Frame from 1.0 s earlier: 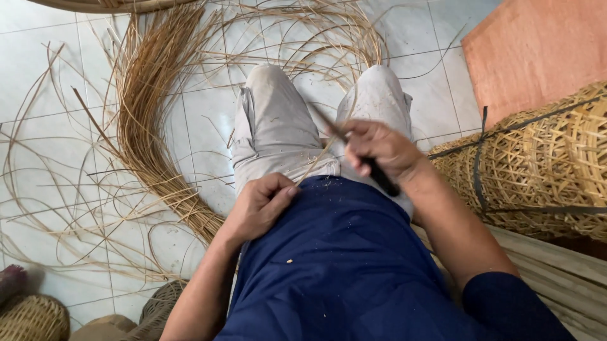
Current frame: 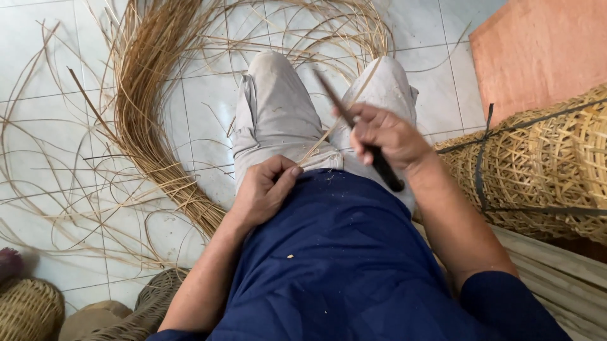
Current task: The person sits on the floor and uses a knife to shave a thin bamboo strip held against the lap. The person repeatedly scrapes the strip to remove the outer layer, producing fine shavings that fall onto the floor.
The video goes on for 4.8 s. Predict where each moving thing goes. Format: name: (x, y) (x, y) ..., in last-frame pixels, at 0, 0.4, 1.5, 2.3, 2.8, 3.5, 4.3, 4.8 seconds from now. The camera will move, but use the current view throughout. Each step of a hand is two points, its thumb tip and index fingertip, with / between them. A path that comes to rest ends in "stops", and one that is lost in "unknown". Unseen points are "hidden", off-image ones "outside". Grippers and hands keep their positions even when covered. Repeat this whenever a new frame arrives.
black-handled knife: (357, 129) (411, 86) (321, 162) (372, 109) (331, 148) (338, 157) (393, 125) (379, 103)
thin bamboo strip: (327, 134) (338, 145) (324, 101) (270, 90) (336, 128) (326, 136) (298, 141) (319, 152)
left hand: (296, 167)/(299, 174) (287, 193)/(289, 199) (323, 112)/(347, 86) (284, 150)/(290, 141) (310, 156)/(312, 151) (296, 169)/(296, 165) (282, 170)/(281, 176) (285, 184)/(285, 186)
right hand: (355, 132)/(344, 116) (398, 92)/(381, 76) (325, 153)/(342, 169) (376, 121)/(351, 88) (329, 159)/(312, 132) (336, 167)/(314, 132) (384, 127)/(366, 96) (375, 112)/(363, 75)

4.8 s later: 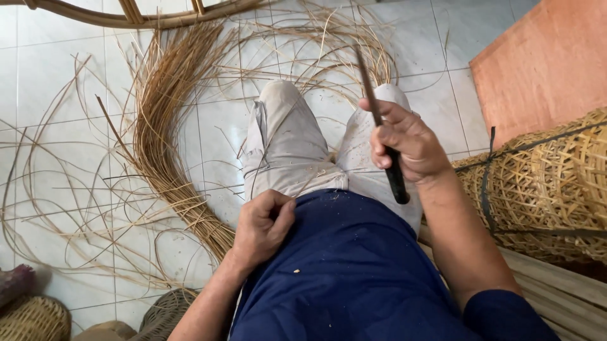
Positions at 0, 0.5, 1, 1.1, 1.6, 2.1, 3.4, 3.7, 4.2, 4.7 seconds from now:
black-handled knife: (380, 127) (400, 109) (345, 166) (391, 140) (326, 191) (363, 170) (384, 129) (344, 169) (332, 185) (413, 140)
thin bamboo strip: (324, 172) (324, 182) (319, 175) (327, 181) (313, 186) (311, 171) (329, 175) (325, 176) (336, 168) (287, 148)
left hand: (292, 203)/(292, 205) (292, 207)/(291, 208) (299, 201)/(298, 203) (293, 213)/(288, 218) (303, 197)/(301, 202) (287, 202)/(286, 206) (310, 192)/(311, 196) (320, 185)/(321, 180) (317, 182)/(318, 186) (234, 186)/(238, 179)
right hand: (377, 135)/(364, 102) (395, 116)/(389, 83) (346, 175)/(329, 146) (377, 133)/(372, 100) (325, 201)/(305, 178) (360, 181)/(340, 146) (379, 138)/(373, 109) (344, 178)/(328, 154) (333, 197)/(318, 173) (396, 154)/(387, 122)

